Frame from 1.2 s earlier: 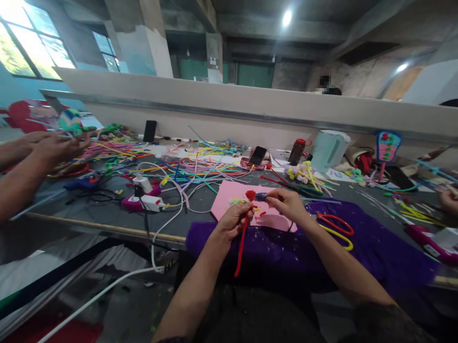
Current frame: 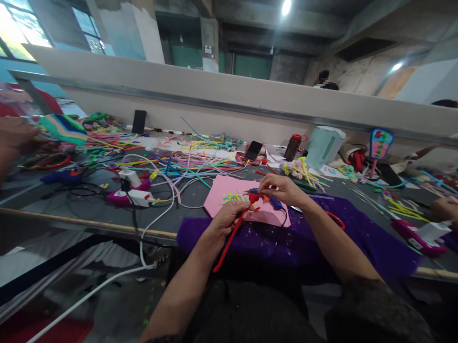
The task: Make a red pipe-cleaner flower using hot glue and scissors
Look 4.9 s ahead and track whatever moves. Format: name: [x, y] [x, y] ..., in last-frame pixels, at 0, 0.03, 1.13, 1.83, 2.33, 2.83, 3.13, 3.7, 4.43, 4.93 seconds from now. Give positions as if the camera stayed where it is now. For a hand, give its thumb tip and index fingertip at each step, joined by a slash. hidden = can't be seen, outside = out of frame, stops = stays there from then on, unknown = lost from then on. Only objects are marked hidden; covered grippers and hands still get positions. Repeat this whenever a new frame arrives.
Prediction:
red pipe-cleaner flower: [239, 224] [239, 224] [238, 224] [237, 221] [234, 218] [244, 212] [246, 213] [245, 215] stops
left hand: [249, 203]/[253, 210] [250, 203]/[253, 210] [251, 206]/[254, 213] [250, 203]/[253, 210] [242, 197]/[245, 201] [241, 195]/[243, 197] [243, 198]/[243, 196] [244, 198]/[243, 200] [247, 201]/[246, 203] [248, 202]/[246, 204]
right hand: [263, 193]/[261, 193] [263, 194]/[261, 194] [257, 199]/[256, 202] [258, 193]/[253, 194] [256, 193]/[252, 192] [244, 206]/[243, 205] [244, 205]/[245, 207] [250, 197]/[249, 198] stops

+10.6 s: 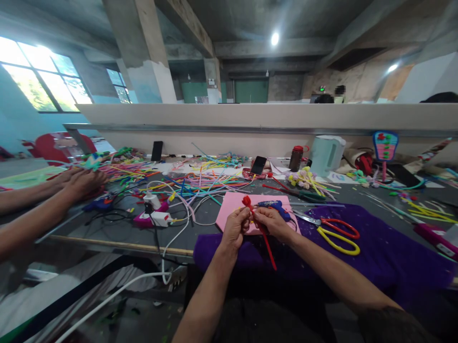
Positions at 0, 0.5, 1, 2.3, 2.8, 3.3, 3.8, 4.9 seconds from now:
red pipe-cleaner flower: [261, 229] [261, 230] [262, 228] [265, 227] [264, 229] [264, 229] [263, 227] [249, 229]
right hand: [255, 214]/[256, 223] [253, 217]/[256, 226] [256, 212]/[255, 218] [260, 213]/[258, 219] [258, 214]/[257, 221] [256, 216]/[259, 225] [255, 216]/[257, 224] [288, 195]/[284, 194]

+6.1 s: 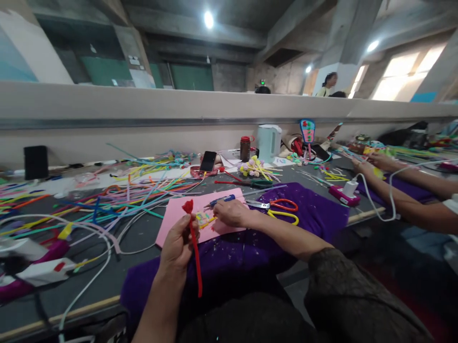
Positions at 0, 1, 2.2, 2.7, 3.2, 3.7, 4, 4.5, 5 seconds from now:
red pipe-cleaner flower: [194, 241] [202, 234] [208, 238] [205, 240] [206, 241] [206, 243] [204, 246] stops
left hand: [192, 218]/[194, 218] [196, 217]/[199, 215] [201, 221]/[203, 223] [200, 221]/[203, 226] [200, 221]/[206, 220] [202, 222]/[206, 227] stops
right hand: [216, 217]/[215, 214] [210, 217]/[208, 215] [202, 215]/[204, 218] [203, 218]/[202, 217] [207, 213]/[210, 215] [204, 216]/[207, 220] [204, 218]/[208, 221] stops

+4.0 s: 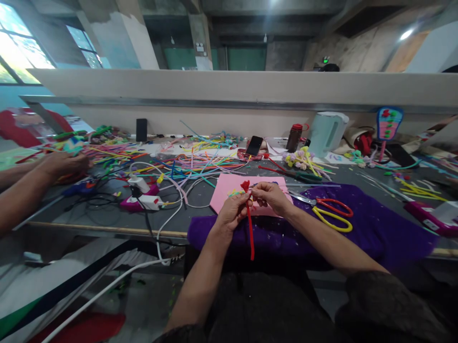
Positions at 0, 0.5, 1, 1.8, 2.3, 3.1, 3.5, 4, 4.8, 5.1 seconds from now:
blue hot glue gun: [274, 185] [274, 185] [274, 185] [274, 185] [274, 185] [274, 185] [271, 187] [276, 173] [286, 161] [276, 170]
left hand: [249, 194]/[251, 202] [250, 196]/[253, 203] [251, 195]/[253, 203] [249, 194]/[254, 197] [251, 197]/[253, 202] [247, 194]/[249, 198] [247, 194]/[249, 195] [246, 193]/[248, 194] [243, 192]/[245, 194] [241, 191]/[243, 193]
right hand: [253, 192]/[254, 196] [255, 195]/[254, 197] [255, 193]/[254, 195] [257, 192]/[256, 195] [256, 193]/[255, 195] [279, 174]/[279, 179] [272, 194]/[281, 194] [278, 179]/[281, 182] [281, 172]/[280, 169] [274, 182]/[271, 178]

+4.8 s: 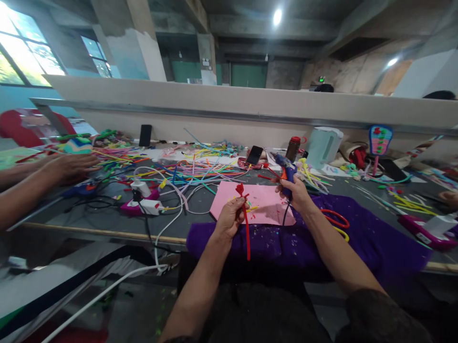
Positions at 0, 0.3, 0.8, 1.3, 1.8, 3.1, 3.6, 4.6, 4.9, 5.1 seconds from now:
blue hot glue gun: [286, 171] [276, 179] [277, 180] [275, 190] [272, 198] [272, 198] [271, 199] [271, 199] [281, 178] [271, 181]
right hand: [282, 181]/[281, 178] [275, 191]/[272, 186] [274, 193]/[272, 185] [272, 203]/[267, 200] [269, 213]/[267, 205] [269, 212]/[269, 206] [269, 213]/[267, 205] [270, 212]/[268, 207] [277, 188]/[277, 191] [268, 186]/[269, 188]

